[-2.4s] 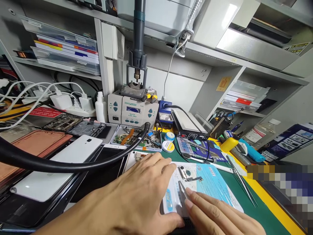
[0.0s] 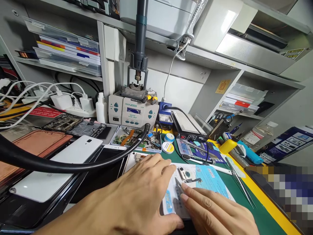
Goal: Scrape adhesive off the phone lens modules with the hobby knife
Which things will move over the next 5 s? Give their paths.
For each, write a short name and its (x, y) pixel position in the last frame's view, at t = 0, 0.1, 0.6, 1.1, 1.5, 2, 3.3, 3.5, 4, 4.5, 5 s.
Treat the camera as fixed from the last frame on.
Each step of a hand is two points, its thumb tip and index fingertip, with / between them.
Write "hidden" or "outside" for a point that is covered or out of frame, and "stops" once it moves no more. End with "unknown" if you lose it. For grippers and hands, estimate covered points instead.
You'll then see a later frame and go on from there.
hobby knife with orange handle: (179, 187) (179, 187) (179, 185) (179, 187) (179, 187) (180, 183) (180, 188) (179, 184) (193, 206) (195, 209) (196, 208)
right hand: (194, 214)/(184, 200) (193, 212)/(184, 199) (193, 212)/(183, 198) (189, 213)/(181, 195) (176, 220)/(173, 190) (201, 210)/(185, 194) (197, 216)/(182, 200) (200, 212)/(183, 195) (195, 207)/(178, 188) (193, 207)/(180, 191) (196, 201)/(177, 185)

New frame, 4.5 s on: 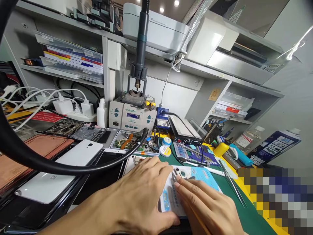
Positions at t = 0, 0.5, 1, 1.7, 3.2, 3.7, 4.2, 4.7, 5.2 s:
hobby knife with orange handle: (190, 206) (190, 205) (191, 206) (192, 205) (192, 213) (191, 213) (194, 217) (176, 190) (194, 214)
right hand: (187, 204)/(176, 190) (190, 199)/(173, 185) (190, 200)/(178, 191) (193, 200)/(176, 185) (192, 209)/(179, 194) (187, 206)/(176, 190) (191, 208)/(181, 197) (191, 214)/(178, 200) (190, 208)/(178, 194)

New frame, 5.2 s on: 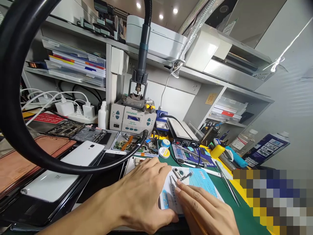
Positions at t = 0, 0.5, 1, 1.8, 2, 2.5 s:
hobby knife with orange handle: (192, 210) (174, 187) (173, 187) (178, 184) (176, 188) (176, 187)
right hand: (188, 205)/(177, 192) (193, 215)/(176, 197) (183, 204)/(174, 195) (191, 207)/(179, 192) (189, 212)/(177, 198) (191, 209)/(179, 195)

